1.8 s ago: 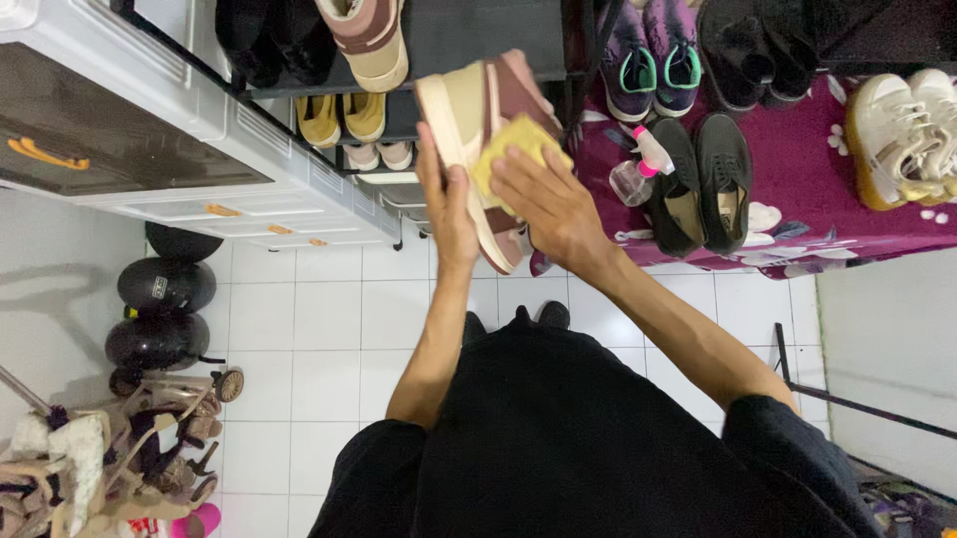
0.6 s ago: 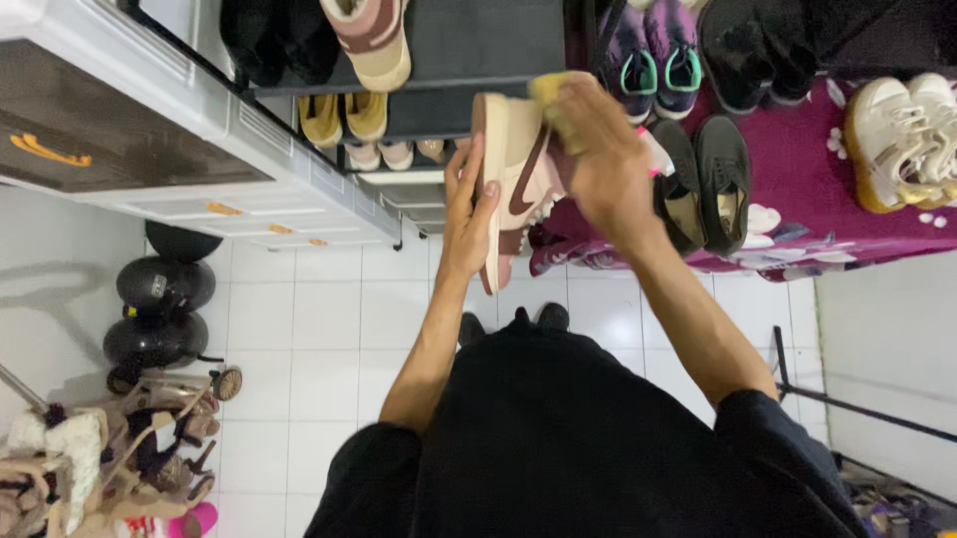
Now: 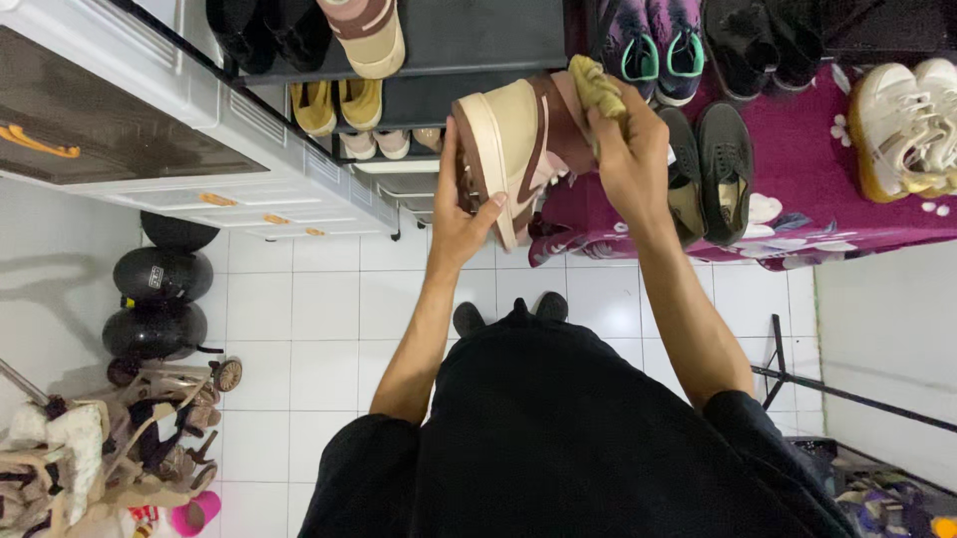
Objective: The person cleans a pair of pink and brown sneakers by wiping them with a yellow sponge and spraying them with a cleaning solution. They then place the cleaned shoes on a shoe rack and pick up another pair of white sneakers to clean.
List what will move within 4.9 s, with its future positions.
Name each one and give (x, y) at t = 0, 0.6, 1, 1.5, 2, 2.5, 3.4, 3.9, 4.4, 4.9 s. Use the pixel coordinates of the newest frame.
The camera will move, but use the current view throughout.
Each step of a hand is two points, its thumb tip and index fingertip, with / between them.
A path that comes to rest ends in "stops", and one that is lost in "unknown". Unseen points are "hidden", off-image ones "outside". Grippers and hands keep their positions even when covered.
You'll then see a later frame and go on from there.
pink and brown high-top sneaker: (520, 149) (533, 148) (510, 152) (530, 168) (515, 149) (508, 128) (490, 119) (482, 110) stops
yellow sponge cloth: (595, 93) (608, 153) (606, 204) (634, 48) (552, 145) (536, 179) (542, 124) (518, 142) (525, 159) (531, 147)
left hand: (504, 193)/(451, 119) (455, 176)/(502, 164) (469, 191)/(470, 141) (515, 204)/(474, 144) (511, 195)/(479, 135) (502, 189)/(471, 129) (491, 164)/(455, 118) (489, 173)/(450, 120) (483, 167)/(443, 126) (484, 169)/(442, 127)
right hand: (597, 110)/(593, 85) (563, 163)/(587, 118) (590, 201)/(590, 192) (634, 47)/(661, 21) (590, 155)/(561, 110) (544, 224)/(515, 194) (550, 173)/(533, 135) (526, 183)/(506, 145) (524, 185)/(508, 148) (529, 177)/(513, 137)

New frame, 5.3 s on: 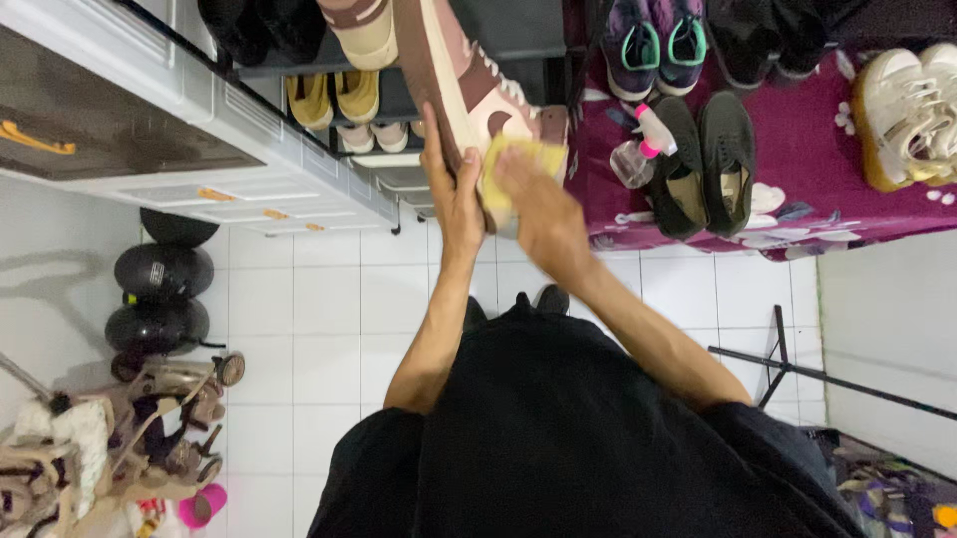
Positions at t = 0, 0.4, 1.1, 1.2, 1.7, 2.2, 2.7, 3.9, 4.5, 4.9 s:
pink and brown high-top sneaker: (471, 102) (472, 107) (482, 119) (479, 114) (469, 97) (449, 92) (470, 105) (506, 101) (484, 105) (463, 96)
yellow sponge cloth: (519, 172) (516, 194) (563, 124) (557, 135) (511, 175) (512, 199) (531, 172) (550, 151) (527, 185) (516, 188)
left hand: (470, 152)/(425, 108) (462, 146)/(418, 105) (470, 148)/(428, 105) (466, 145)/(425, 100) (450, 132)/(404, 96) (435, 127)/(386, 96) (462, 138)/(415, 103) (495, 144)/(458, 95) (470, 136)/(425, 89) (448, 129)/(401, 89)
right hand: (522, 193)/(497, 161) (520, 219)/(496, 191) (565, 162)/(547, 123) (562, 173)/(542, 141) (522, 219)/(495, 193) (511, 222)/(489, 198) (531, 197)/(509, 166) (545, 193)/(534, 164) (525, 201)/(517, 172) (523, 215)/(508, 184)

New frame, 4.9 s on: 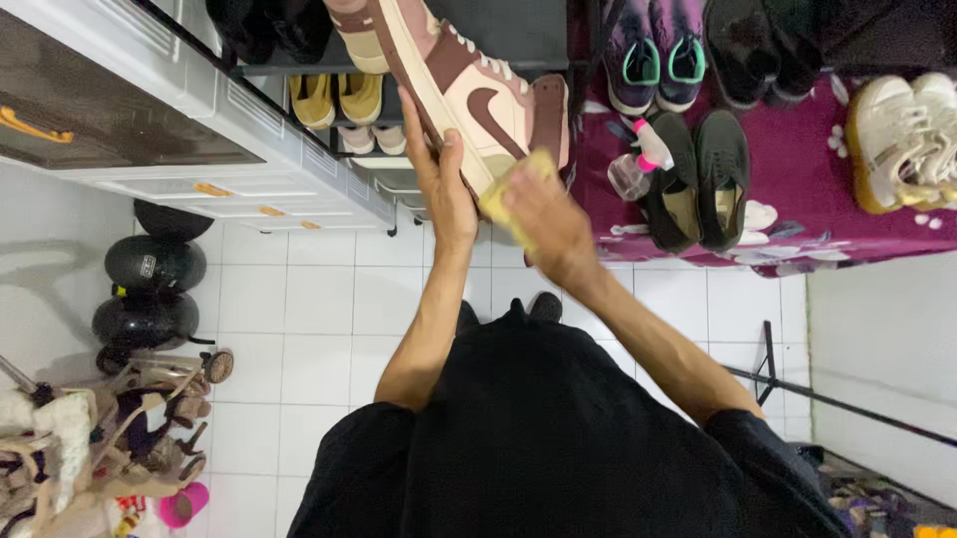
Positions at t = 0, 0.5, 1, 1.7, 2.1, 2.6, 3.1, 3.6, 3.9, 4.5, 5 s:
pink and brown high-top sneaker: (467, 102) (476, 110) (478, 113) (464, 121) (471, 113) (491, 108) (545, 195) (536, 205) (524, 179) (497, 126) (483, 141)
yellow sponge cloth: (516, 194) (548, 159) (540, 159) (535, 188) (538, 204) (544, 213) (522, 109) (535, 103) (534, 83) (559, 129) (561, 181)
left hand: (451, 133)/(405, 92) (453, 141)/(412, 96) (462, 142)/(421, 97) (446, 151)/(403, 106) (451, 138)/(410, 94) (458, 128)/(420, 81) (509, 200)/(507, 133) (508, 204)/(506, 145) (505, 187)/(494, 124) (454, 153)/(448, 107) (436, 148)/(446, 116)
right hand: (521, 221)/(508, 191) (552, 166)/(583, 114) (530, 193)/(548, 125) (539, 213)/(521, 173) (550, 232)/(527, 194) (549, 244)/(535, 219) (530, 148)/(499, 118) (549, 157)/(509, 133) (558, 151)/(508, 109) (548, 141)/(565, 94) (562, 200)/(557, 152)

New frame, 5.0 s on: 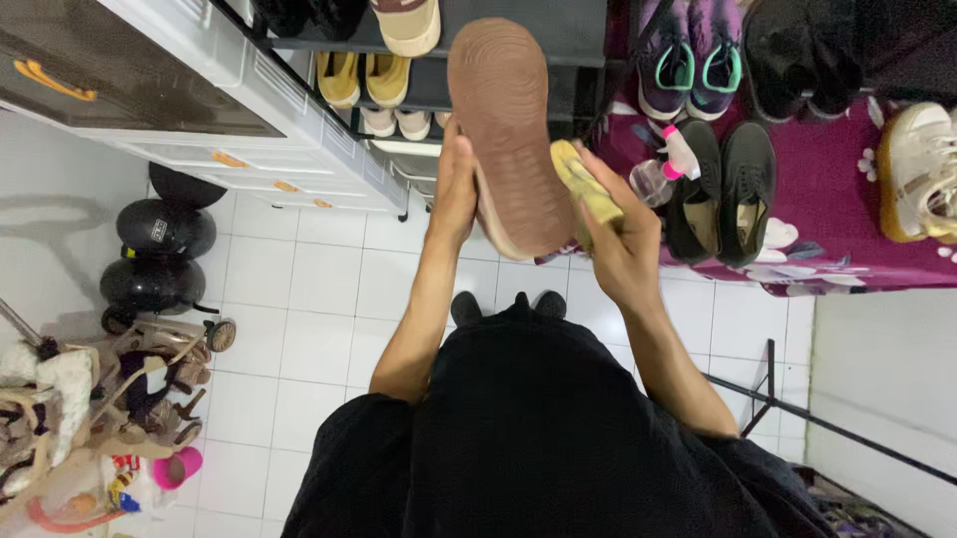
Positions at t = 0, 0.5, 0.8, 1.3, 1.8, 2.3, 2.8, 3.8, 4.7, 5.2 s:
pink and brown high-top sneaker: (508, 134) (504, 157) (516, 136) (518, 131) (514, 125) (517, 133) (521, 129) (496, 126) (542, 168) (535, 181)
yellow sponge cloth: (585, 182) (589, 159) (543, 72) (578, 132) (569, 95) (576, 118) (578, 114) (610, 164) (589, 90) (586, 98)
left hand: (460, 138)/(471, 106) (502, 177)/(454, 97) (539, 175)/(479, 89) (539, 165)/(470, 87) (541, 172)/(468, 97) (539, 169)/(469, 99) (553, 172)/(483, 96) (511, 143)/(420, 81) (545, 172)/(508, 105) (540, 180)/(509, 113)
right hand: (583, 202)/(584, 153) (587, 169)/(589, 132) (564, 112)/(542, 62) (594, 183)/(581, 129) (578, 153)/(568, 99) (585, 158)/(583, 105) (577, 163)/(575, 117) (619, 184)/(621, 146) (594, 131)/(610, 59) (584, 154)/(568, 87)

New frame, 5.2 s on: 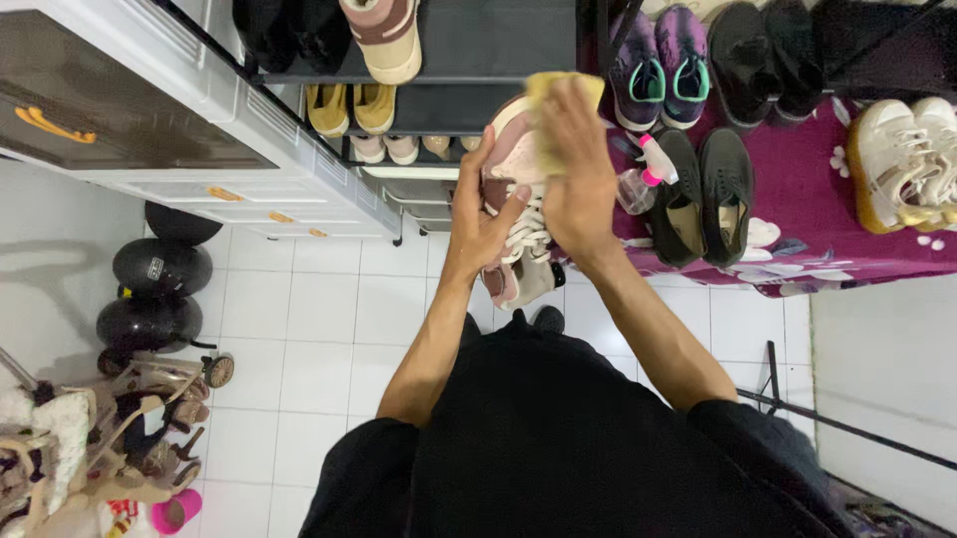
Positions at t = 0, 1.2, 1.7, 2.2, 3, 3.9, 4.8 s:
pink and brown high-top sneaker: (520, 194) (519, 194) (507, 202) (496, 213) hidden (501, 13) (499, 3)
yellow sponge cloth: (561, 112) (572, 157) (572, 127) (523, 108) (568, 86) (568, 70) (568, 70)
left hand: (525, 193)/(491, 131) (512, 173)/(482, 120) (519, 196)/(494, 124) (509, 187)/(493, 112) unknown
right hand: (565, 165)/(544, 102) (567, 172)/(546, 144) (577, 159)/(537, 151) (560, 160)/(517, 148) (587, 129)/(561, 84) (501, 121)/(529, 38) (501, 89)/(528, 35)

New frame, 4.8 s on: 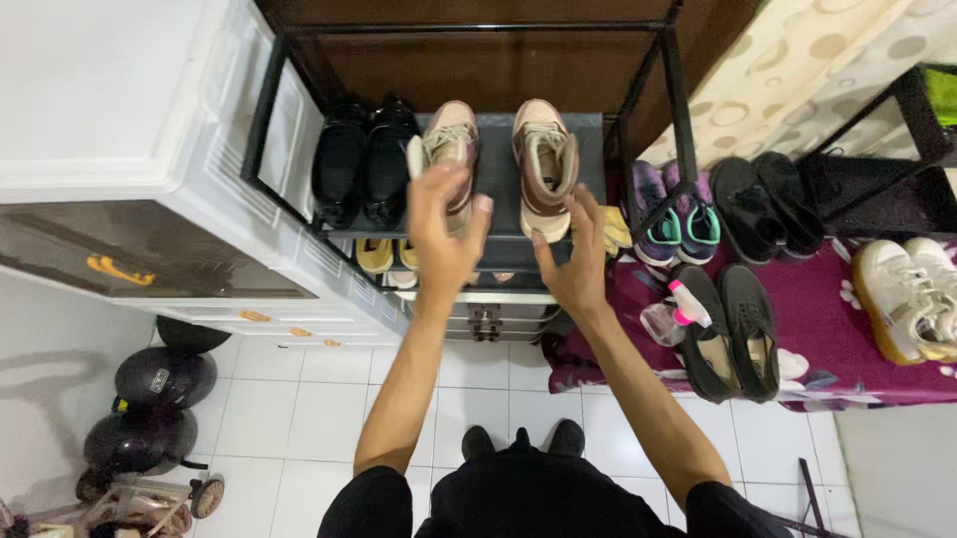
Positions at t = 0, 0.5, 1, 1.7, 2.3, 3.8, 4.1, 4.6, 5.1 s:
pink and brown high-top sneaker: (446, 152) (456, 162) (480, 197) (560, 314) (610, 344) (601, 354) (621, 346) (660, 339) (609, 325)
clear spray bottle with pink nozzle: (673, 315) (673, 315) (673, 315) (673, 315) (674, 304) (727, 359) (701, 396) (709, 415) (675, 458)
left hand: (483, 204)/(463, 173) (442, 169)/(435, 151) (476, 253)/(465, 218) (542, 331)/(525, 295) (587, 355)/(552, 318) (568, 368)/(551, 327) (561, 348)/(578, 324) (650, 453)/(597, 347) (551, 352)/(545, 322)
right hand: (537, 235)/(565, 197) (468, 169)/(487, 155) (545, 233)/(540, 200) (623, 356)/(615, 327) (635, 284)/(643, 255) (687, 322)/(683, 303) (667, 380)/(660, 357) (659, 393)/(674, 362) (632, 442)/(627, 407)

